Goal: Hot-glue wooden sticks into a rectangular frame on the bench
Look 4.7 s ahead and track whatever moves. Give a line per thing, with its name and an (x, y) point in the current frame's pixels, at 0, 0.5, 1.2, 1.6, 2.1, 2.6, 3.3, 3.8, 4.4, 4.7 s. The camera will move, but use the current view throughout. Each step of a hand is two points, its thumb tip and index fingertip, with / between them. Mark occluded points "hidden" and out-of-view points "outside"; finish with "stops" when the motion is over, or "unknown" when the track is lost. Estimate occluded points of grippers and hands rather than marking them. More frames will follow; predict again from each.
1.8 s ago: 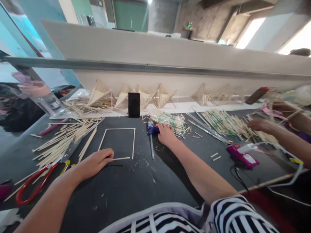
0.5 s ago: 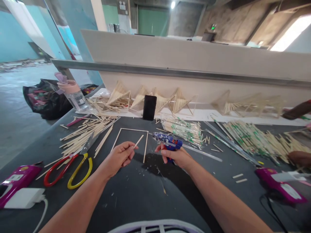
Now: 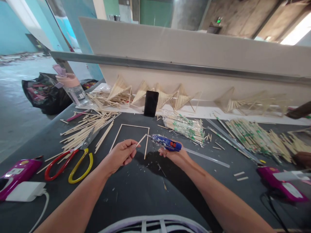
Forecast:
blue hot glue gun: (167, 143) (166, 144) (168, 143) (167, 143) (167, 143) (167, 142) (161, 146) (158, 149) (153, 142) (152, 144)
wooden stick: (136, 146) (136, 146) (135, 145) (136, 145) (135, 145) (134, 149) (129, 155) stops
left hand: (138, 145)/(139, 147) (139, 146)/(139, 147) (137, 145)/(137, 147) (136, 146)/(138, 147) (136, 146)/(137, 147) (135, 149)/(137, 150) (132, 155)/(133, 157) (134, 155)/(134, 158) stops
right hand: (158, 149)/(162, 150) (156, 152)/(163, 152) (159, 149)/(164, 150) (158, 149)/(163, 150) (158, 150)/(164, 149) (160, 148)/(165, 149) (159, 151)/(163, 150) (157, 154)/(158, 152) (151, 152)/(147, 149) (151, 154)/(146, 150)

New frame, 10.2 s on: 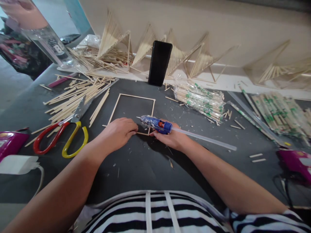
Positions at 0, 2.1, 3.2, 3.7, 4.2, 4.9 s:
blue hot glue gun: (157, 124) (173, 115) (168, 114) (127, 121) stops
wooden stick: (130, 131) (129, 131) (129, 131) (122, 130) stops
left hand: (136, 131)/(137, 133) (140, 189)/(149, 185) (101, 131)/(106, 120) (106, 129)/(111, 124) (101, 127)/(107, 123) (100, 126)/(107, 121)
right hand: (154, 133)/(153, 130) (161, 122)/(163, 121) (156, 123)/(158, 121) (120, 132)/(119, 126) stops

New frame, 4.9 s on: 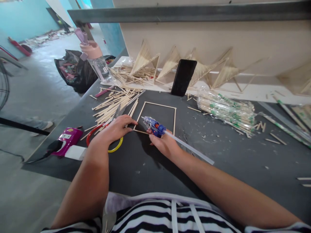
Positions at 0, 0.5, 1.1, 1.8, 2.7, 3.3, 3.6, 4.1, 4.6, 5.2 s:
blue hot glue gun: (154, 126) (157, 126) (184, 119) (189, 34) (189, 89) (158, 115) (154, 119) stops
wooden stick: (147, 133) (149, 133) (153, 135) (153, 135) (153, 135) (149, 134) (148, 133) stops
left hand: (133, 128)/(138, 125) (133, 127)/(137, 124) (131, 122)/(131, 123) (130, 124)/(132, 126) (136, 127)/(132, 129) (133, 125)/(138, 127) (133, 126)/(138, 126) (135, 126)/(138, 127) (134, 127)/(137, 126) (132, 130)/(135, 127)
right hand: (150, 136)/(148, 131) (151, 134)/(150, 129) (174, 128)/(174, 127) (171, 66)/(170, 83) (171, 103)/(175, 103) (149, 124)/(151, 123) (148, 129)/(149, 127) stops

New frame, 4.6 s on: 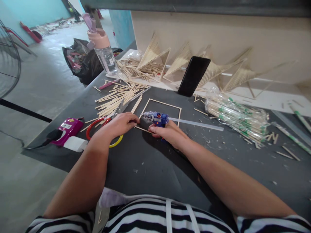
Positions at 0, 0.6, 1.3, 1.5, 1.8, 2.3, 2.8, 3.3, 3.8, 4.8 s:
blue hot glue gun: (156, 119) (156, 119) (157, 118) (165, 110) (173, 104) (151, 125) (162, 110) (228, 77) (156, 122) hidden
left hand: (136, 123)/(139, 123) (133, 126)/(137, 123) (134, 125)/(137, 124) (136, 125)/(137, 123) (133, 118)/(134, 118) (127, 110)/(129, 109) (130, 112)/(132, 113) (141, 112)/(141, 112) (138, 110)/(138, 110) (136, 104)/(138, 105)
right hand: (150, 128)/(150, 127) (150, 128)/(150, 127) (150, 128)/(150, 125) (156, 119)/(158, 118) (162, 115)/(164, 114) (148, 133)/(149, 132) (154, 121)/(156, 121) (206, 88)/(203, 96) (152, 132)/(151, 130) unknown

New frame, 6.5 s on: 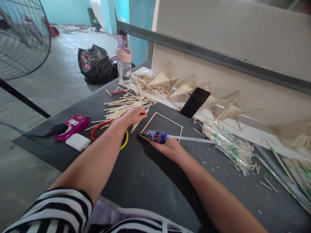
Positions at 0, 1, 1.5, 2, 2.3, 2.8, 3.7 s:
blue hot glue gun: (156, 136) (158, 137) (160, 135) (156, 137) (157, 136) (175, 127) (224, 154)
left hand: (145, 116)/(146, 117) (148, 123)/(150, 120) (148, 123)/(150, 120) (148, 123)/(150, 120) (148, 123)/(150, 120) (149, 121)/(150, 119) (173, 142)/(173, 141)
right hand: (152, 142)/(151, 141) (154, 144)/(152, 142) (155, 142)/(154, 141) (152, 144)/(150, 140) (153, 144)/(152, 141) (168, 134)/(169, 137) (216, 155)/(209, 158)

